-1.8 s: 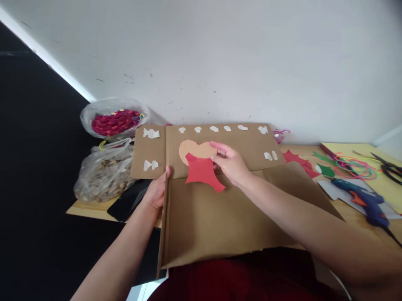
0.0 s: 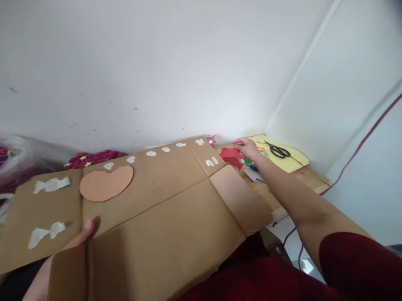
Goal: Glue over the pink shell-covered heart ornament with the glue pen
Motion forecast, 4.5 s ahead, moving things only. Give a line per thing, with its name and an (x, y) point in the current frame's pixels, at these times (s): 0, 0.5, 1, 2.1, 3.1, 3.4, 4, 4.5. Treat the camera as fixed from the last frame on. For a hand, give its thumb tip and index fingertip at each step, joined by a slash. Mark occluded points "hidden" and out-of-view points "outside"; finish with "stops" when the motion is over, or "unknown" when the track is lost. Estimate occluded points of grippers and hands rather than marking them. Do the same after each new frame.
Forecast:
flattened brown cardboard box: (138, 217) (166, 215) (171, 215) (167, 215) (164, 218) (164, 219) (164, 219) (160, 221)
cardboard heart cutout: (107, 184) (107, 184) (117, 192) (106, 185) (100, 166) (99, 164) (110, 166) (108, 169)
red paper scrap: (231, 154) (225, 158) (213, 167) stops
left hand: (141, 189)/(148, 190) (99, 219)/(112, 220) (95, 218)/(117, 211) (93, 218)/(103, 208) (93, 220)/(101, 210) (94, 219)/(103, 209) (96, 221)/(109, 212) (96, 222)/(110, 219)
right hand: (235, 145)/(231, 143) (161, 163)/(157, 156) (104, 215)/(97, 191) (104, 203)/(97, 193) (102, 178)/(86, 171) (102, 180)/(81, 155) (118, 177)/(99, 161) (120, 176)/(103, 163)

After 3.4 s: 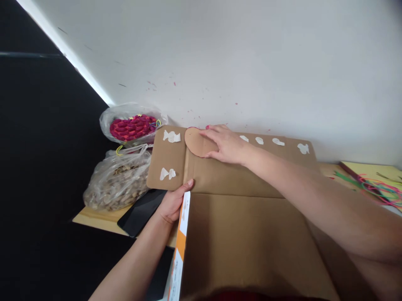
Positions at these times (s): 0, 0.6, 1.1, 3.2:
flattened brown cardboard box: (242, 209) (241, 209) (233, 209) (242, 210)
cardboard heart cutout: (202, 143) (203, 147) (202, 148) (205, 175)
left hand: (194, 182)/(195, 177) (194, 183)/(199, 181) (193, 184)/(196, 186) (192, 181)/(197, 180)
right hand: (205, 155)/(198, 134) (211, 157)/(202, 141) (213, 157)/(204, 143) (209, 190)/(201, 161)

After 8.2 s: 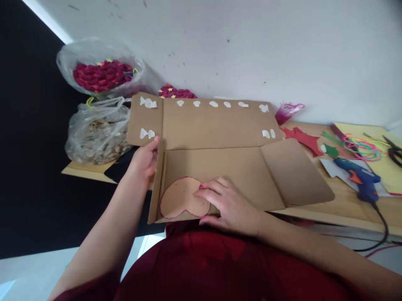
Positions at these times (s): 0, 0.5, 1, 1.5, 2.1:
right hand: (199, 226)/(195, 194) (197, 228)/(193, 198) (199, 224)/(195, 196) (199, 218)/(195, 195) (199, 217)/(195, 187)

